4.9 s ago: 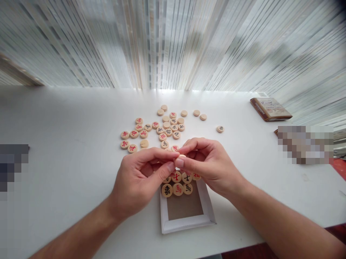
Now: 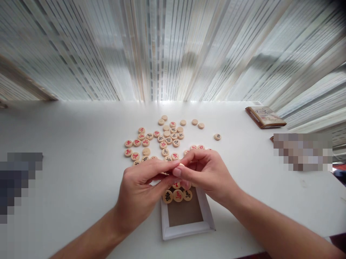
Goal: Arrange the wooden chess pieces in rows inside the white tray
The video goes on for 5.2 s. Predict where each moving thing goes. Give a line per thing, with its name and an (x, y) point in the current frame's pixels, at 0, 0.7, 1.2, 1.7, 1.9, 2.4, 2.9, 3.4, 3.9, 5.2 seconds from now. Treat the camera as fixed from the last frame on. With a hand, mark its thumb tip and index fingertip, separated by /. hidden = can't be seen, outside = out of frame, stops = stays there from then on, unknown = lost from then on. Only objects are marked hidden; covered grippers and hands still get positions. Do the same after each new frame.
round wooden chess piece with black horse character: (180, 168) (177, 167) (174, 164) (175, 165) (175, 165) (199, 200) (190, 195) stops
left hand: (179, 176)/(183, 162) (176, 174)/(181, 161) (177, 161)/(181, 171) (177, 161)/(181, 168) (174, 162)/(178, 173) (170, 166)/(175, 174) (169, 164)/(174, 175) (169, 164)/(173, 175) (167, 161)/(171, 172) (158, 151)/(161, 157)
right hand: (170, 181)/(181, 172) (176, 171)/(172, 169) (173, 169)/(174, 163) (175, 171)/(170, 164) (176, 170)/(173, 163) (203, 206)/(197, 200) (195, 203)/(190, 202) (194, 202)/(190, 202) (209, 191)/(203, 187) (208, 133)/(205, 137)

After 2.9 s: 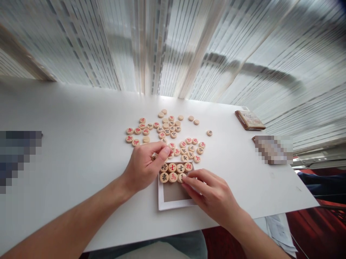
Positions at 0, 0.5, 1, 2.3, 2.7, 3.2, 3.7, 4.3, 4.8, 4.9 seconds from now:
left hand: (168, 147)/(171, 158) (168, 148)/(170, 159) (166, 146)/(169, 156) (158, 138)/(159, 144) (159, 140)/(160, 146) stops
right hand: (187, 183)/(182, 182) (185, 182)/(182, 182) (200, 171)/(195, 168) (202, 127)/(199, 131) (201, 128)/(199, 132) (201, 128)/(199, 132) (200, 129)/(198, 133) (206, 122)/(198, 130) (198, 129)/(196, 134) (200, 126)/(196, 134)

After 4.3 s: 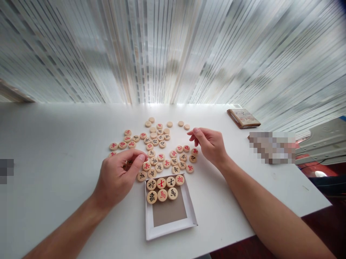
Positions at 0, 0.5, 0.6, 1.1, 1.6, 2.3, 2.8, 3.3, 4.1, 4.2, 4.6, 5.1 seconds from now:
round wooden chess piece with red chariot character: (113, 146) (113, 146) (113, 146) hidden hidden hidden hidden hidden (112, 137) (117, 138) (160, 170) (164, 174)
left hand: (142, 156)/(145, 161) (144, 156)/(145, 162) (144, 157)/(146, 163) (133, 147)/(135, 147) (132, 147)/(134, 147) (124, 142)/(127, 143) (111, 137)/(114, 136) (107, 140)/(111, 137) (117, 138)/(110, 137) (123, 138)/(115, 136) (163, 171)/(164, 164) (166, 178)/(172, 169)
right hand: (194, 128)/(187, 138) (187, 137)/(186, 142) (188, 133)/(186, 141) (190, 131)/(187, 137) (200, 134)/(193, 130) (186, 143)/(181, 141) (186, 143)/(182, 143) (185, 143)/(182, 144) (186, 142)/(182, 144) (186, 143)/(181, 145) (164, 169)/(161, 172) (160, 177)/(166, 178)

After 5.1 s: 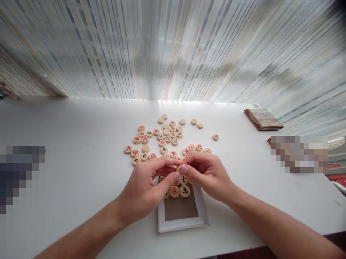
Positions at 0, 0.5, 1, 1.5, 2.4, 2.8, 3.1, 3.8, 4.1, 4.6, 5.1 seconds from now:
round wooden chess piece with red chariot character: (181, 170) (181, 167) (182, 167) (183, 171) (182, 172) (187, 177) (184, 176) (187, 177) (183, 174) (182, 168) (183, 165)
left hand: (182, 174)/(188, 165) (183, 169)/(188, 160) (183, 168)/(184, 160) (181, 177)/(182, 166) (179, 178)/(181, 170) (182, 181)/(185, 179) (180, 180)/(183, 176) (183, 184)/(187, 182) (180, 179)/(180, 173) (180, 178)/(181, 165) (180, 170)/(185, 160)
right hand: (176, 173)/(181, 174) (182, 168)/(180, 170) (177, 183)/(180, 163) (178, 186)/(181, 169) (183, 178)/(182, 168) (181, 199)/(189, 176) (183, 188)/(186, 175) (184, 193)/(193, 177) (184, 181)/(181, 171) (184, 179)/(183, 164) (183, 177)/(177, 160)

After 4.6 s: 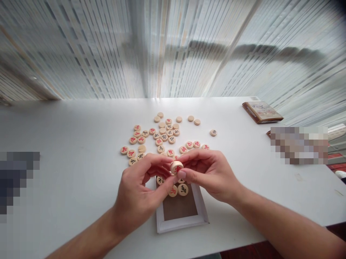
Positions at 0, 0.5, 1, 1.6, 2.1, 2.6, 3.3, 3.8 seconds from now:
left hand: (176, 177)/(176, 164) (175, 169)/(179, 159) (184, 177)/(181, 160) (175, 174)/(179, 159) (175, 180)/(186, 168) (181, 183)/(182, 167) (174, 171)/(179, 163) (174, 172)/(178, 151)
right hand: (178, 179)/(177, 164) (177, 177)/(172, 160) (178, 182)/(171, 161) (177, 168)/(165, 171) (176, 191)/(180, 178) (177, 182)/(169, 180) (179, 178)/(176, 177) (178, 179)/(170, 167)

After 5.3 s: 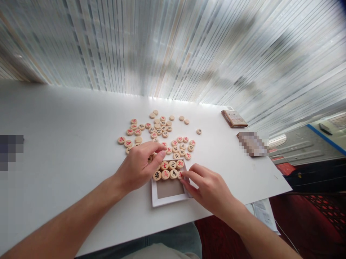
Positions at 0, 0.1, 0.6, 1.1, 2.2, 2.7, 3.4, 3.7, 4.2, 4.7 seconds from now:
left hand: (164, 151)/(167, 153) (164, 152)/(167, 153) (164, 151)/(166, 153) (138, 127)/(141, 131) (126, 130)/(127, 128) (128, 131)/(130, 129) (127, 133)/(132, 132) (125, 127)/(130, 128) (127, 127)/(128, 129) (131, 129)/(133, 132)
right hand: (184, 177)/(183, 178) (184, 178)/(183, 179) (183, 176)/(182, 177) (189, 125)/(190, 132) (180, 133)/(179, 138) (179, 134)/(179, 138) (179, 135)/(178, 140) (178, 136)/(179, 140) (178, 139)/(179, 145) (183, 133)/(179, 130)

